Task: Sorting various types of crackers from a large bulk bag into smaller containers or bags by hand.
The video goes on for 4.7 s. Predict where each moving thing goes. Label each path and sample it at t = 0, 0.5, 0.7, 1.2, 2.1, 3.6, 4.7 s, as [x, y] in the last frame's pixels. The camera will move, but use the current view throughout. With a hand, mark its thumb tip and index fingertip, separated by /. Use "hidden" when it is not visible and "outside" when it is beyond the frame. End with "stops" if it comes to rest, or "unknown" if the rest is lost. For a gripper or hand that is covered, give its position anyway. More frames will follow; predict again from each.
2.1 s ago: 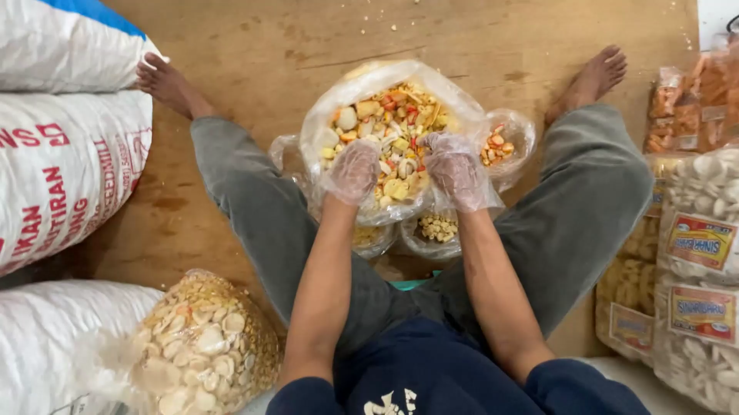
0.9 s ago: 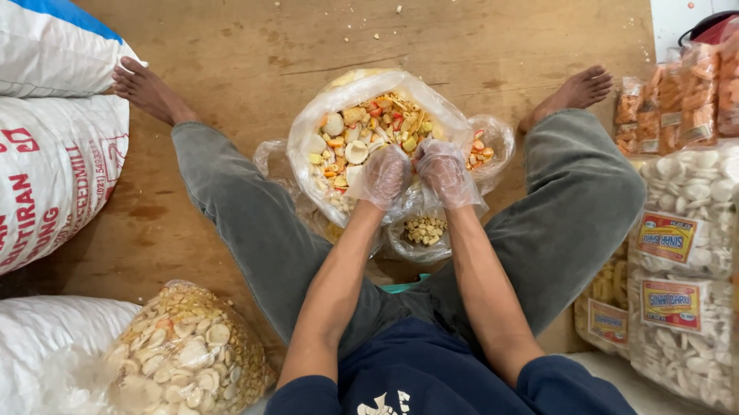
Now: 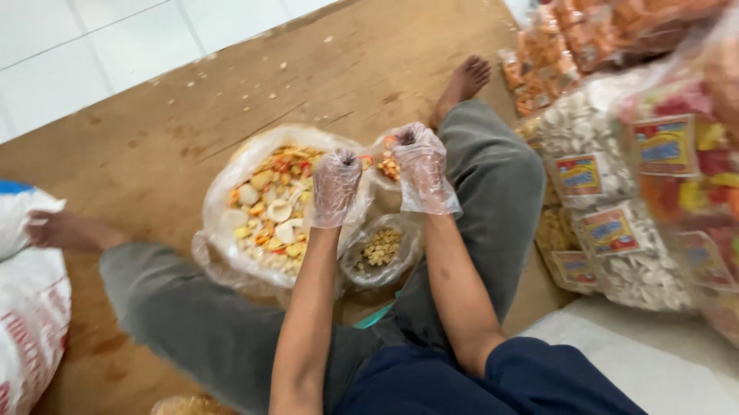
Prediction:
left hand: [356, 162]/[353, 169] [385, 140]/[393, 145] [373, 151]/[378, 154] [280, 221]/[285, 221] [281, 234]/[286, 240] [271, 240]/[261, 238] [370, 164]/[366, 171]
right hand: [389, 144]/[396, 141] [412, 137]/[417, 132] [411, 138]/[414, 133] [341, 172]/[343, 171] [374, 239]/[375, 237] [298, 218]/[300, 217] [396, 152]/[396, 146]

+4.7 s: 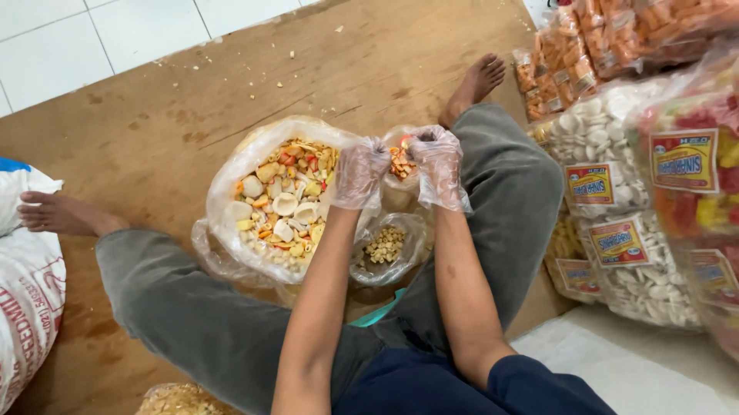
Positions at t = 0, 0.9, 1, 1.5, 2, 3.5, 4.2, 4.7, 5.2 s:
round yellow cracker: [321, 235] [321, 235] [321, 235] [321, 235] [321, 235] [328, 231] [312, 202] [312, 204] [309, 227]
left hand: [384, 154]/[379, 161] [373, 171]/[376, 176] [353, 180]/[354, 189] [282, 224]/[283, 226] [289, 227]/[290, 233] [314, 239]/[313, 235] [297, 215]/[296, 205] [297, 214]/[291, 203] [288, 239]/[286, 225]
right hand: [411, 143]/[411, 137] [402, 137]/[403, 133] [391, 146]/[388, 140] [315, 203]/[308, 201] [307, 216]/[300, 213] [316, 222]/[308, 215] [307, 213]/[304, 202] [299, 211]/[303, 203] [298, 235]/[292, 221]

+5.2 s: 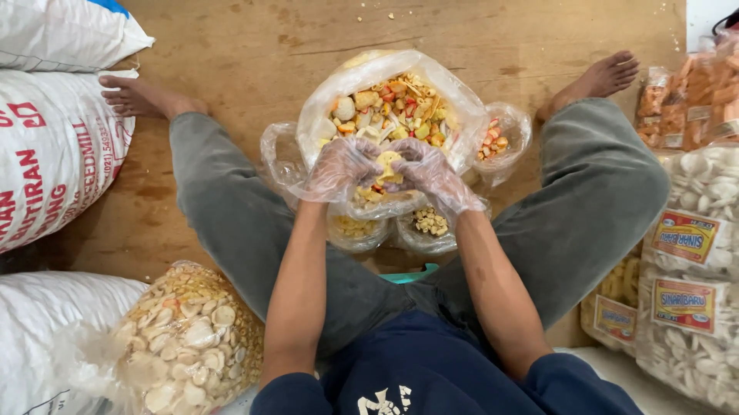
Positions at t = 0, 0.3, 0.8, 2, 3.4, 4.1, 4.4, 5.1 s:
round yellow cracker: [389, 166] [377, 186] [366, 211] [371, 201] [373, 217] [366, 212] [363, 219] [367, 210]
left hand: [373, 168]/[374, 155] [358, 185]/[360, 174] [351, 210]/[347, 205] [358, 196]/[351, 192] [345, 220]/[338, 211] [359, 210]/[348, 207] [345, 226]/[338, 214] [363, 223]/[349, 217]
right hand: [390, 166]/[387, 151] [369, 189]/[369, 174] [368, 212]/[360, 202] [369, 205]/[366, 194] [368, 221]/[367, 207] [367, 214]/[373, 206] [371, 212]/[381, 210] [370, 215]/[375, 209]

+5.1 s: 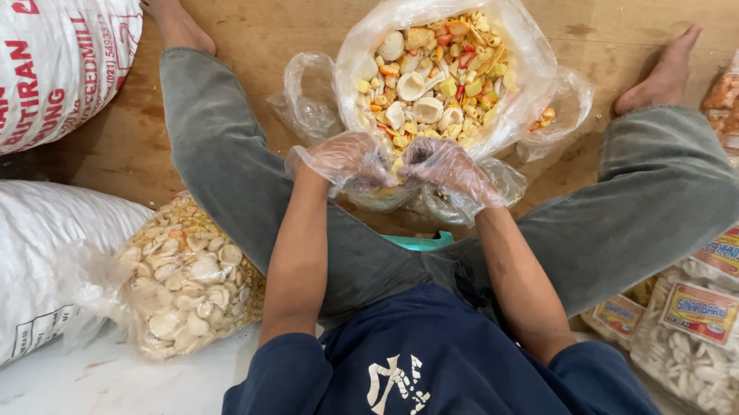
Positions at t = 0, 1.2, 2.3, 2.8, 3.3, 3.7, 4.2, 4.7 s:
left hand: [389, 181]/[374, 173] [386, 168]/[375, 162] [497, 94]/[501, 92] [503, 62]/[478, 66] [490, 79]/[486, 63] [486, 83]/[484, 80] [467, 84]/[455, 77] [411, 134]/[407, 126]
right hand: [401, 174]/[408, 168] [399, 179]/[404, 175] [506, 81]/[511, 71] [504, 82]/[510, 64] [491, 72]/[498, 49] [485, 70]/[489, 37] [477, 72]/[485, 69] [445, 123]/[447, 121]

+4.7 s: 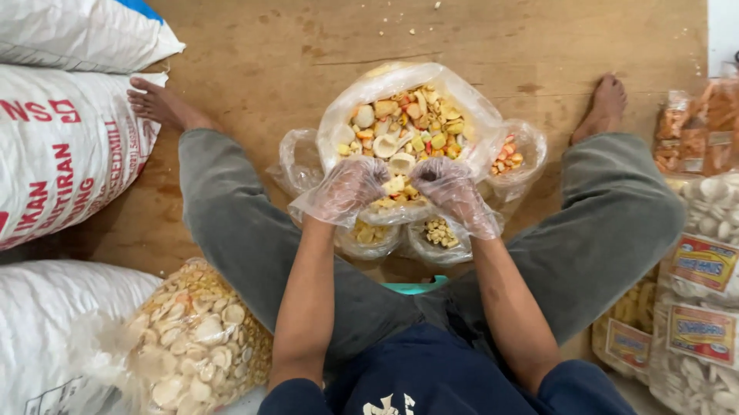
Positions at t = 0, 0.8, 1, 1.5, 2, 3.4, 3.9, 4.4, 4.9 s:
left hand: [384, 193]/[381, 186] [358, 214]/[353, 215] [362, 217]/[357, 215] [379, 196]/[371, 201] [406, 166]/[409, 165] [435, 90]/[428, 94] [440, 100]/[434, 101] [425, 155]/[435, 137] [396, 168]/[414, 147]
right hand: [413, 181]/[415, 179] [380, 221]/[380, 227] [381, 232]/[379, 227] [387, 216]/[389, 212] [415, 167]/[416, 165] [426, 122]/[427, 96] [433, 126]/[426, 91] [435, 152]/[425, 109] [428, 166]/[419, 135]

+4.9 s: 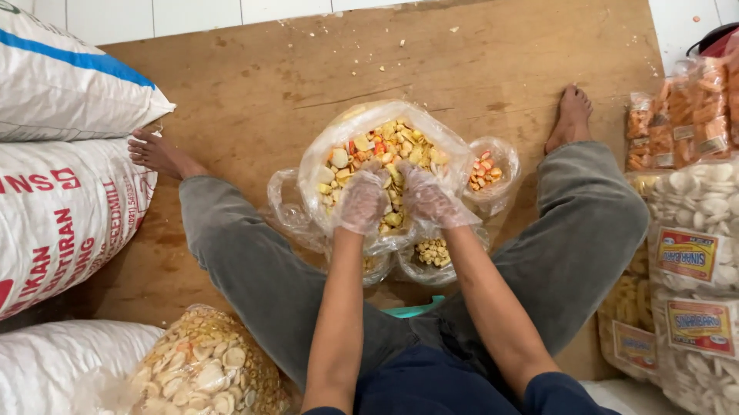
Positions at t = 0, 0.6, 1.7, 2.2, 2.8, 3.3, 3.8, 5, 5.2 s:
left hand: [374, 196]/[389, 176] [358, 200]/[358, 188] [372, 210]/[371, 206] [349, 242]/[347, 232] [334, 251]/[332, 253] [338, 242]/[333, 250] [357, 225]/[351, 231] [352, 197]/[353, 197] [353, 202]/[352, 201]
right hand: [405, 191]/[393, 164] [434, 201]/[419, 175] [410, 187]/[415, 184] [386, 224]/[389, 220] [363, 261]/[364, 259] [361, 263]/[365, 259] [371, 239]/[373, 234] [377, 193]/[382, 188] [382, 187]/[386, 185]

